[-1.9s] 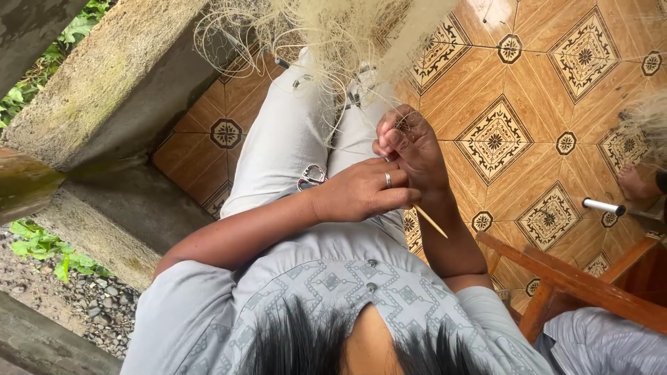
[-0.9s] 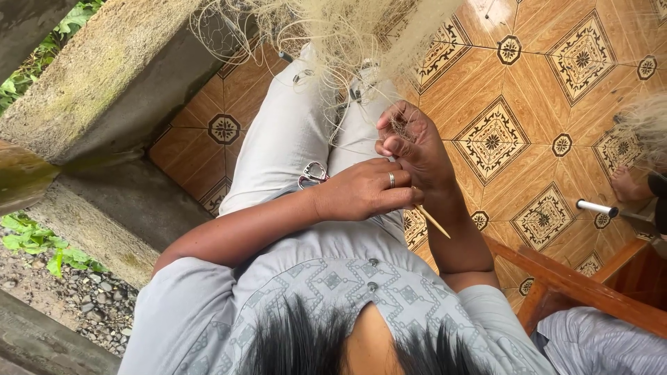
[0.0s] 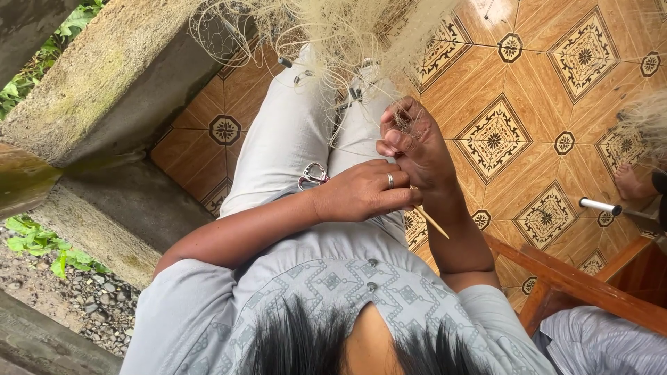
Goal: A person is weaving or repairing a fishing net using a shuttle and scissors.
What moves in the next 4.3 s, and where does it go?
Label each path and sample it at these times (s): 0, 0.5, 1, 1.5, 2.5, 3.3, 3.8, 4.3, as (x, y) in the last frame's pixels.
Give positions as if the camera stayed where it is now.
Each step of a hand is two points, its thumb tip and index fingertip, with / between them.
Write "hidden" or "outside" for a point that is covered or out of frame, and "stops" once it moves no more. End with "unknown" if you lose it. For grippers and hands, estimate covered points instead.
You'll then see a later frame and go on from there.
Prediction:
yellow netting shuttle: (419, 207) (418, 208) (398, 191) (389, 182) (343, 146) (339, 147) (338, 153) (351, 173)
pale nylon fishing net: (346, 44) (348, 44) (348, 47) (348, 47) (348, 56) stops
left hand: (414, 207)/(419, 196) (415, 207)/(417, 197) (394, 193)/(399, 189) (386, 181)/(392, 179) (373, 154)/(371, 143) (374, 160)/(369, 143) (365, 150)/(364, 147) (365, 165)/(366, 159)
right hand: (385, 132)/(385, 120) (387, 135)/(388, 129) (384, 146)/(388, 139) (377, 147)/(381, 139) (369, 161)/(376, 152) (367, 163)/(375, 154) (369, 159)/(374, 151) (367, 156)/(371, 151)

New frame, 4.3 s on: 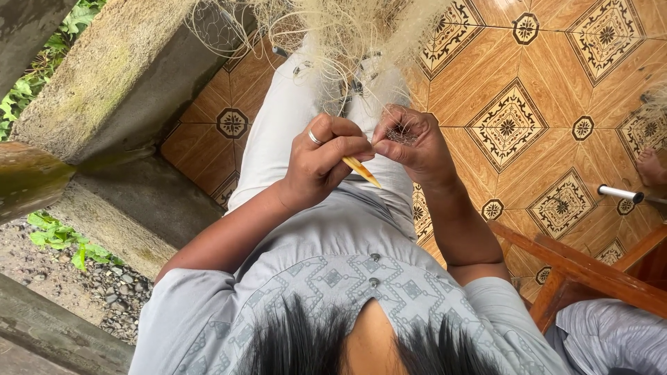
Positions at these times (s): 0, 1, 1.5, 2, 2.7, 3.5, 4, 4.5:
yellow netting shuttle: (354, 165) (364, 172) (371, 163) (376, 166) (330, 152) (249, 80) (267, 107) (319, 128)
pale nylon fishing net: (346, 44) (349, 39) (350, 37) (351, 38) (347, 41) (347, 29) (354, 17) (349, 24)
left hand: (369, 156)/(370, 150) (372, 155)/(375, 152) (371, 147)/(377, 141) (382, 143)/(382, 140) (350, 154)/(354, 129) (242, 79)/(242, 66) (273, 106)/(271, 98) (321, 132)/(328, 122)
right hand: (372, 147)/(376, 141) (371, 142)/(377, 140) (385, 139)/(383, 131) (388, 132)/(386, 127) (384, 124)/(386, 120) (399, 116)/(401, 114) (397, 114)/(396, 114) (391, 121)/(389, 120)

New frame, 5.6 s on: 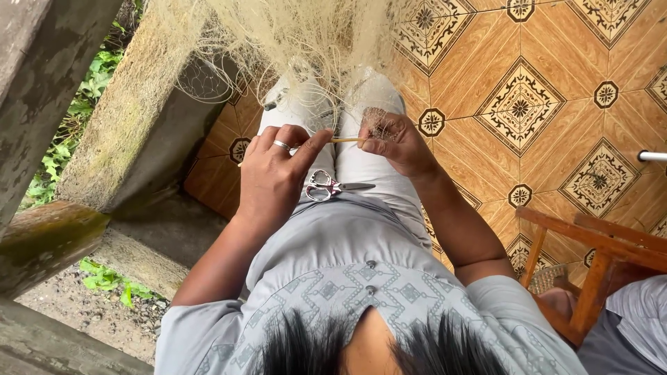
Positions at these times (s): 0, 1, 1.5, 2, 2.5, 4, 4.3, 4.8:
yellow netting shuttle: (313, 145) (351, 151) (395, 205) (314, 201) (349, 171) (315, 165) (366, 195) (311, 170)
left hand: (307, 146)/(325, 137) (355, 147)/(371, 152) (409, 234)/(409, 239) (311, 199)/(314, 196) (335, 165)/(344, 162) (352, 179)/(353, 174) (389, 235)/(386, 238) (313, 180)/(320, 165)

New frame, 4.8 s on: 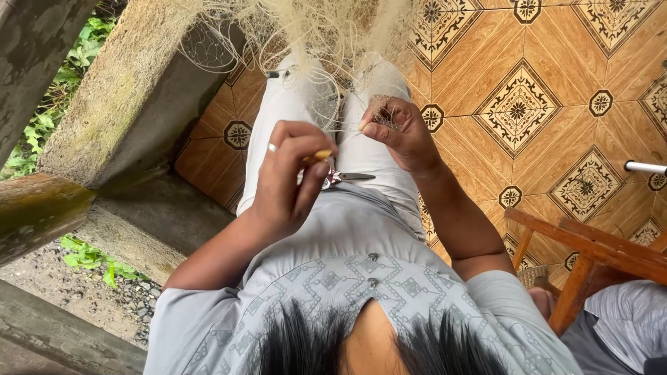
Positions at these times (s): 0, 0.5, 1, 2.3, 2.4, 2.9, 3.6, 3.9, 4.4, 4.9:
yellow netting shuttle: (321, 155) (296, 175) (319, 175) (319, 146) (322, 143) (336, 146) (336, 150) (332, 141) (331, 138) (338, 135)
left hand: (323, 166)/(331, 151) (339, 166)/(325, 167) (359, 170)/(352, 173) (337, 134)/(346, 134) (338, 133)/(345, 130) (347, 142)/(342, 143) (346, 146)/(341, 150) (345, 140)/(341, 148) (347, 140)/(343, 152) (355, 135)/(352, 146)
right hand: (362, 126)/(363, 122) (362, 129)/(363, 126) (360, 135)/(361, 131) (358, 131)/(355, 131) (358, 129)/(356, 129) (353, 133)/(351, 134) (352, 140)/(355, 138) (352, 144)/(353, 143) (354, 142)/(354, 138) (361, 133)/(359, 134)

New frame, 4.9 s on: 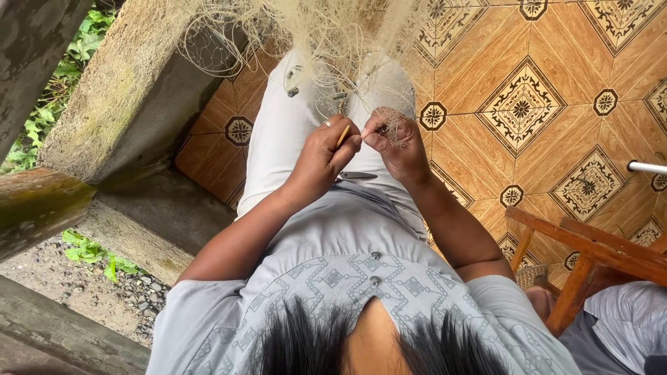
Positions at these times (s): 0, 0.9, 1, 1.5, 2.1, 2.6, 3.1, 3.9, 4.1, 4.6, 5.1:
yellow netting shuttle: (342, 135) (321, 140) (321, 139) (326, 137) (335, 143) (346, 146) (413, 202) (333, 156) (343, 152) (315, 164) (343, 164)
pale nylon fishing net: (329, 44) (327, 26) (328, 23) (327, 27) (325, 32) (329, 19) (323, 31) (325, 33) (324, 36) (328, 40) (327, 41)
left hand: (359, 136)/(356, 147) (335, 134)/(351, 121) (331, 133)/(348, 127) (337, 132)/(353, 128) (359, 147)/(363, 146) (378, 147)/(384, 151) (432, 243)/(428, 247) (325, 165)/(331, 150) (332, 153)/(344, 143) (354, 160)/(354, 161) (363, 160)/(365, 160)
right hand: (365, 133)/(363, 134) (378, 127)/(383, 123) (375, 128)/(384, 118) (373, 133)/(380, 123) (376, 145)/(374, 134) (364, 142)/(372, 125) (374, 142)/(374, 137) (377, 138)/(376, 140) (378, 140)/(377, 141) stops

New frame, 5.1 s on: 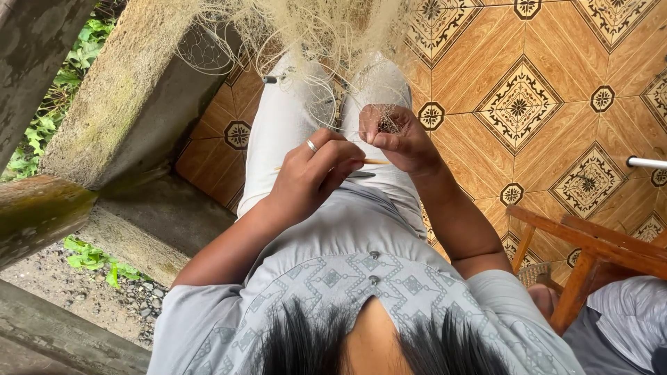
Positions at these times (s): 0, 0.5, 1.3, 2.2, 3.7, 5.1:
yellow netting shuttle: (339, 161) (344, 167) (342, 157) (309, 160) (324, 160) (305, 179)
left hand: (359, 157)/(361, 157) (344, 166)/(343, 158) (343, 154)/(344, 151) (346, 157)/(345, 164) (336, 171)/(342, 151) (328, 164)/(317, 181)
right hand: (372, 141)/(369, 140) (371, 141)/(378, 133) (386, 156)/(388, 154) (366, 159)/(363, 150) (375, 113)/(379, 105) (368, 122)/(367, 122)

